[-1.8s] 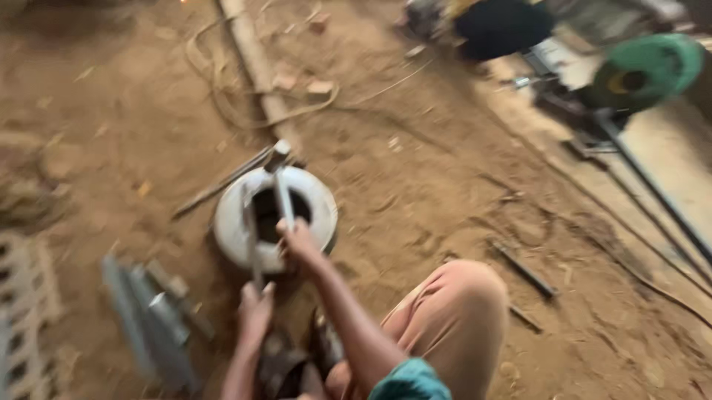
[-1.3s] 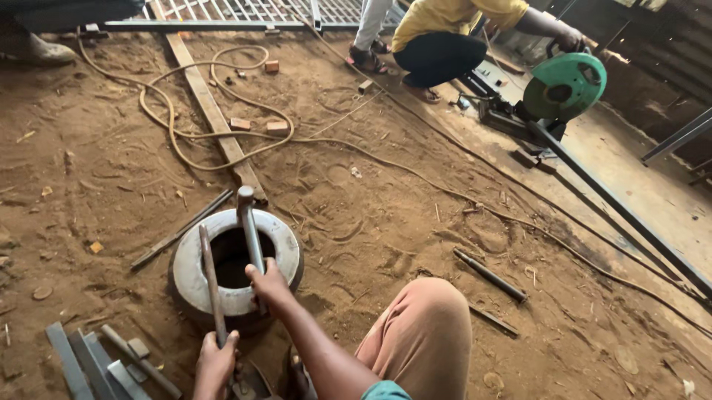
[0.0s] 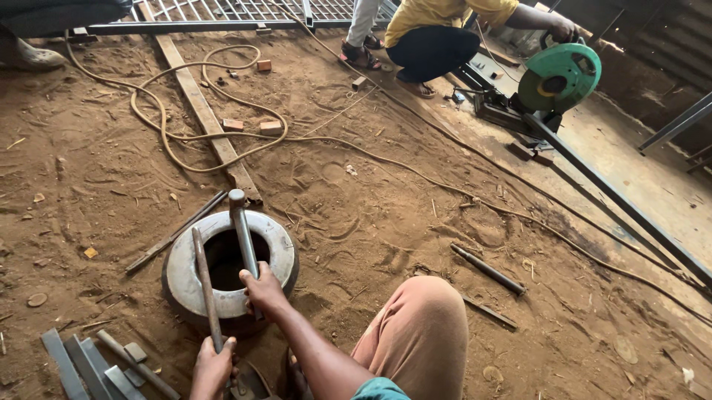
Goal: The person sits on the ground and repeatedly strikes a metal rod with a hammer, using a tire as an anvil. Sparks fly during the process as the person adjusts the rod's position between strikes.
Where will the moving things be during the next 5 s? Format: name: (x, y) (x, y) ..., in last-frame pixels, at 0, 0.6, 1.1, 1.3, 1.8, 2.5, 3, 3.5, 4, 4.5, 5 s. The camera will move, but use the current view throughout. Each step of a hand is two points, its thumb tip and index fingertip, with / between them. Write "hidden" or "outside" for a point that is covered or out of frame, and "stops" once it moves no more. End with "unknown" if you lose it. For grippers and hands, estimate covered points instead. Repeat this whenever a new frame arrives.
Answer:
pointed metal rod: (208, 291) (205, 292) (204, 291) (204, 292) (203, 291) (202, 290) (203, 291) (207, 278) (198, 271) stops
steel-handled hammer: (245, 244) (243, 245) (242, 244) (241, 244) (240, 243) (239, 241) (241, 242) (245, 219) (237, 218) (236, 220) (234, 211)
left hand: (233, 339)/(229, 343) (231, 340)/(227, 344) (231, 340)/(227, 344) (231, 340)/(227, 344) (230, 339)/(226, 343) (229, 338)/(226, 342) (231, 337)/(227, 342) (232, 326)/(230, 330) (229, 327)/(224, 326) (221, 309)/(231, 310) (226, 325)/(231, 335)
right hand: (241, 272)/(250, 271) (239, 272)/(248, 271) (238, 272)/(247, 272) (238, 272)/(247, 273) (237, 271)/(247, 270) (237, 270)/(247, 270) (238, 270)/(247, 268) (241, 252)/(254, 253) (238, 246)/(245, 249) (237, 249)/(245, 252) (234, 222)/(238, 229)

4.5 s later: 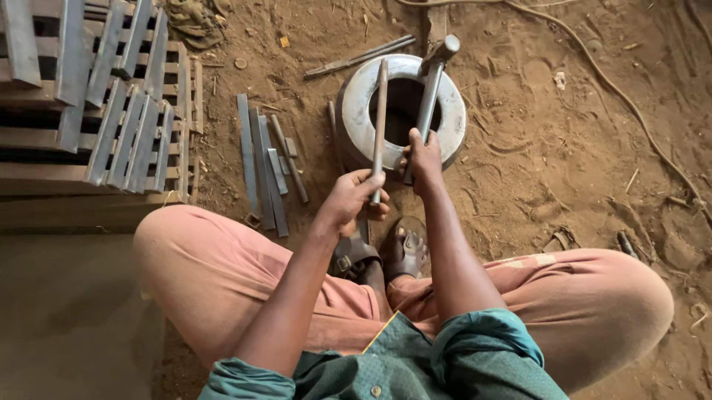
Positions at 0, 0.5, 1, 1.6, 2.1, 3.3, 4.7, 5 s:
pointed metal rod: (379, 131) (372, 131) (369, 130) (381, 131) (400, 104) (392, 83) (373, 129) (360, 137)
steel-handled hammer: (428, 100) (442, 89) (408, 73) (445, 96) (448, 110) (453, 121) (455, 124) (471, 138)
left hand: (379, 175)/(383, 182) (368, 190)/(366, 200) (365, 187)/(365, 197) (369, 170)/(384, 167) (392, 124)/(414, 122) outside (358, 165)/(351, 164) (352, 172)/(349, 175)
right hand: (412, 129)/(415, 137) (435, 101)/(431, 110) (400, 114)/(404, 110) (443, 112)/(434, 118) (436, 130)/(425, 133) (438, 133)/(434, 140) (427, 136)/(428, 145) (459, 136)/(453, 145)

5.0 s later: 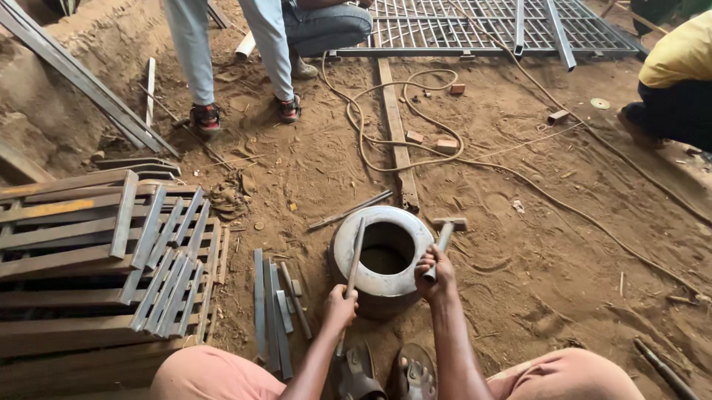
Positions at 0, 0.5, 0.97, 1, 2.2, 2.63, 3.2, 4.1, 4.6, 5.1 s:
pointed metal rod: (356, 259) (349, 246) (339, 238) (340, 238) (339, 249) (339, 238) (349, 265) (351, 258) (349, 243) (349, 243)
steel-handled hammer: (443, 241) (459, 184) (422, 159) (420, 160) (387, 211) (378, 185) (384, 241) (407, 227) (410, 225) (396, 221)
left hand: (354, 290)/(353, 294) (352, 282)/(352, 283) (355, 281)/(354, 290) (355, 281)/(354, 291) (356, 285)/(358, 297) (355, 281)/(354, 292) (362, 301)/(365, 309) (360, 291)/(364, 300) (367, 356)/(358, 362) (402, 381)/(386, 390)
right hand: (434, 242)/(431, 250) (438, 201)/(431, 206) (405, 189)/(409, 186) (401, 190)/(406, 186) (377, 225)/(380, 233) (370, 214)/(377, 213) (381, 251)/(379, 260) (400, 233)/(401, 243) (407, 220)/(416, 216) (411, 195)/(408, 182)

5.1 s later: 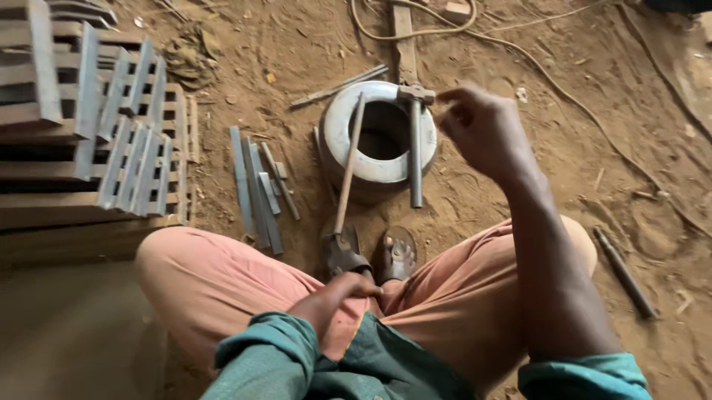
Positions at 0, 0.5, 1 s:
left hand: (380, 281)/(364, 286) (374, 281)/(357, 286) (367, 273)/(354, 282)
right hand: (439, 99)/(439, 81) (440, 71)/(441, 56) (472, 71)/(473, 62)

